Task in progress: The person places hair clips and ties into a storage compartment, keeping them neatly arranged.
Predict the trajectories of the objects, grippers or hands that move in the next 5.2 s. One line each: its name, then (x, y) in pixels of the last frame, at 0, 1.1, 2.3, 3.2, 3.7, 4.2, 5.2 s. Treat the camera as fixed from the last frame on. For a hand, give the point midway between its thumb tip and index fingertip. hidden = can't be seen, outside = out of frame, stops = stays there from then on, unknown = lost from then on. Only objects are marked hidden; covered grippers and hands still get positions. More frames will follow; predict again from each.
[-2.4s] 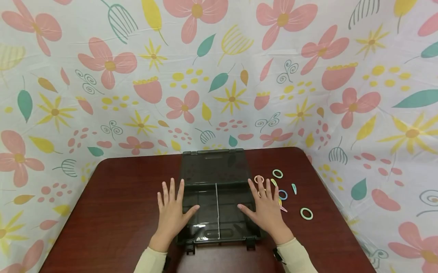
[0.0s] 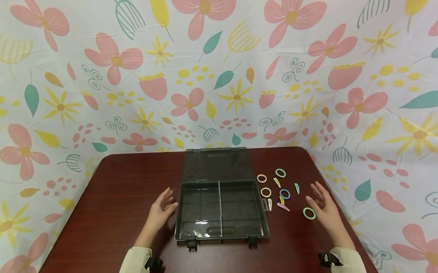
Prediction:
mint green hair tie: (309, 213) (309, 213) (308, 216) (306, 206) (285, 193) (254, 185) (211, 182)
left hand: (180, 196) (185, 204) stops
right hand: (318, 190) (321, 206) (318, 212) (315, 201) (295, 187) (264, 180) (221, 177)

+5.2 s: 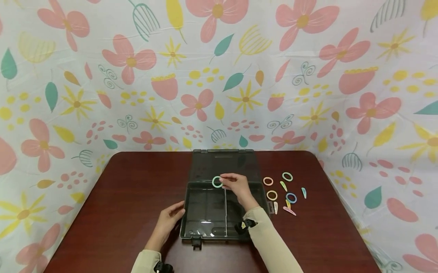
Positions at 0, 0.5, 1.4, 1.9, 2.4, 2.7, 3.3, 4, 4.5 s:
mint green hair tie: (218, 182) (204, 183) (195, 190) stops
right hand: (228, 178) (214, 180) (204, 189) (204, 190) (206, 190) (205, 187) (212, 172) (241, 156) (266, 151)

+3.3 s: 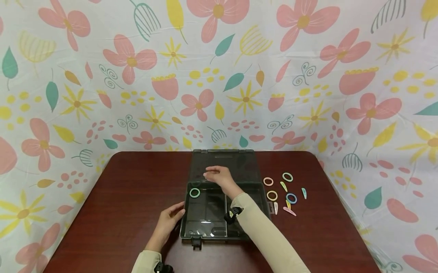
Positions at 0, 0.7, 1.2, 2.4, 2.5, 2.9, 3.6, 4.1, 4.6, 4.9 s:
mint green hair tie: (288, 177) (288, 177) (288, 177) (288, 177) (288, 177) (287, 177) (284, 177) (285, 178) (278, 172) (268, 169)
right hand: (212, 172) (242, 156) (266, 152) (300, 168) (300, 169) (298, 174) (295, 178) (295, 177) (289, 170) (279, 166)

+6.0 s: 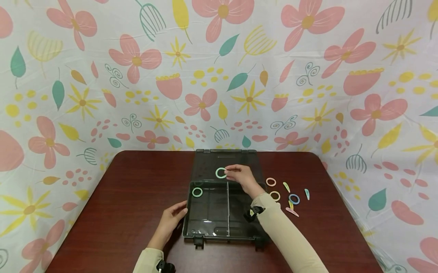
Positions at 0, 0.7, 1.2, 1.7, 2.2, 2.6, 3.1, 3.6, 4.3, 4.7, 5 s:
mint green hair tie: (221, 173) (203, 182) (202, 188) (202, 190) stops
right hand: (232, 171) (214, 180) (212, 188) (212, 190) (212, 191) (212, 191) (211, 186) (220, 174) (249, 164) (271, 164) (280, 168)

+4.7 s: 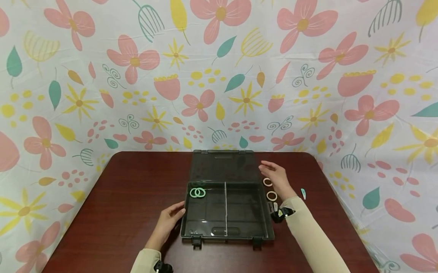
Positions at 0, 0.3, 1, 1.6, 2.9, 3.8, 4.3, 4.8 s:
peach hair tie: (268, 182) (268, 182) (268, 182) (266, 182) (268, 178) (248, 168) (230, 172) (217, 176)
right hand: (268, 164) (277, 168) (277, 177) (274, 182) (278, 176) (259, 165) (240, 169) (227, 174)

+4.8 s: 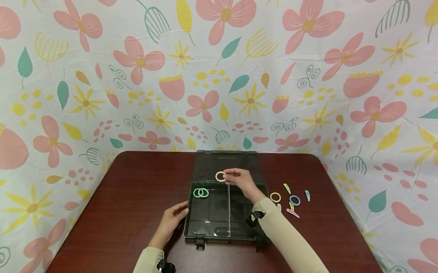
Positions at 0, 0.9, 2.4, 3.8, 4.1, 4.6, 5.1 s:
peach hair tie: (221, 177) (210, 186) (208, 190) stops
right hand: (231, 174) (219, 185) (216, 189) (244, 176) (257, 176) (276, 180) (284, 188)

